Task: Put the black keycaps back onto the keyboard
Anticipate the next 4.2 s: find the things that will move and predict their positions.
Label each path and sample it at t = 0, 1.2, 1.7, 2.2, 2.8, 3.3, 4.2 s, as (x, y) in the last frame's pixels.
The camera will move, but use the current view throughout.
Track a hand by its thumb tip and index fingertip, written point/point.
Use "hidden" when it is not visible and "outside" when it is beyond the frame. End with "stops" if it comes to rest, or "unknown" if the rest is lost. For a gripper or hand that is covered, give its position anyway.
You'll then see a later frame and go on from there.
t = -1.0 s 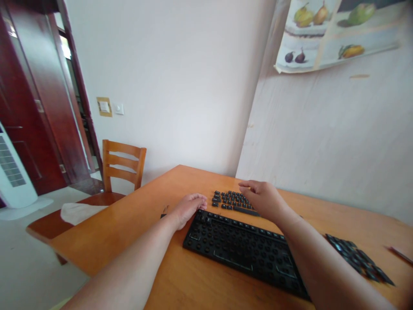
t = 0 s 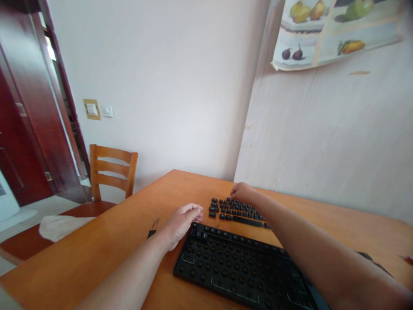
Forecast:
small black keycap: hidden (228, 198) (229, 198) (227, 193) (217, 230) stops
right hand: (231, 199)/(232, 198) (230, 200)/(231, 201) (230, 199)/(232, 201) (228, 195)/(230, 197) (219, 235)/(218, 236) (218, 237)/(217, 238) (216, 238)/(217, 238)

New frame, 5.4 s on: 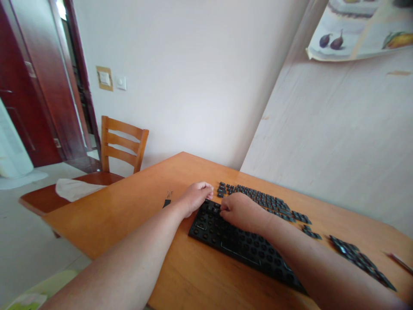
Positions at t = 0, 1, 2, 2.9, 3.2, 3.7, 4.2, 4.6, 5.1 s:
small black keycap: hidden hidden hidden (239, 185) (238, 185) (239, 183) (230, 197) (227, 212) (228, 211)
right hand: (225, 212)/(225, 217) (231, 217)/(224, 225) (236, 200)/(230, 204) (238, 186)/(240, 186) (237, 184)/(238, 183) (240, 185)/(240, 187) (233, 200)/(232, 202) (230, 215)/(228, 217) (230, 215)/(228, 218)

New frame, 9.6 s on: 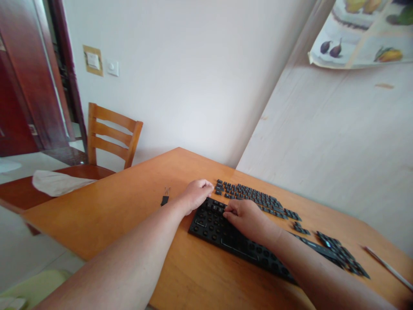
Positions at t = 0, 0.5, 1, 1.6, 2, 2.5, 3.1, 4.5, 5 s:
left hand: (213, 188)/(213, 193) (213, 189)/(213, 193) (213, 190)/(213, 193) (212, 191)/(213, 194) (212, 190)/(213, 194) (213, 188)/(213, 191) (213, 185)/(211, 186) (221, 181)/(214, 180) (235, 179)/(234, 179)
right hand: (227, 214)/(228, 219) (229, 212)/(227, 214) (229, 213)/(227, 214) (228, 214)/(229, 219) (235, 212)/(227, 215) (245, 223)/(231, 216) (331, 234)/(331, 246) (323, 243)/(331, 260) (327, 258)/(335, 275)

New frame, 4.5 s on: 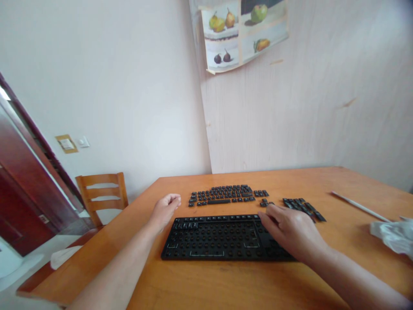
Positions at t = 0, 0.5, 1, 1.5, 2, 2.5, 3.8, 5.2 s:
small black keycap: hidden hidden (212, 188) (211, 188) (211, 188) (206, 183) (198, 221) (200, 223)
left hand: (182, 199)/(182, 199) (207, 186)/(208, 187) (212, 189)/(212, 188) (211, 188)/(211, 188) (212, 189)/(211, 189) (207, 184)/(206, 184) (198, 224)/(199, 222) (201, 225)/(201, 225)
right hand: (262, 215)/(274, 226) (259, 228)/(268, 239) (258, 222)/(268, 236) (259, 222)/(268, 234) (260, 221)/(268, 232) (263, 215)/(271, 225) (262, 216)/(265, 219) (262, 216)/(264, 218)

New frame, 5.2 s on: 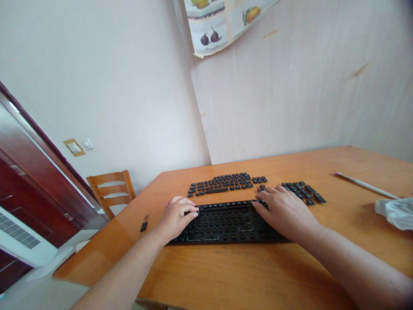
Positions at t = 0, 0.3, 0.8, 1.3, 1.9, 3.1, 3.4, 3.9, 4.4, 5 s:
left hand: (197, 213)/(198, 213) (199, 214)/(199, 215) (199, 215)/(201, 216) (194, 212)/(199, 211) (186, 216)/(197, 213) (193, 193)/(196, 190) (202, 181)/(203, 179) (212, 177)/(213, 175) stops

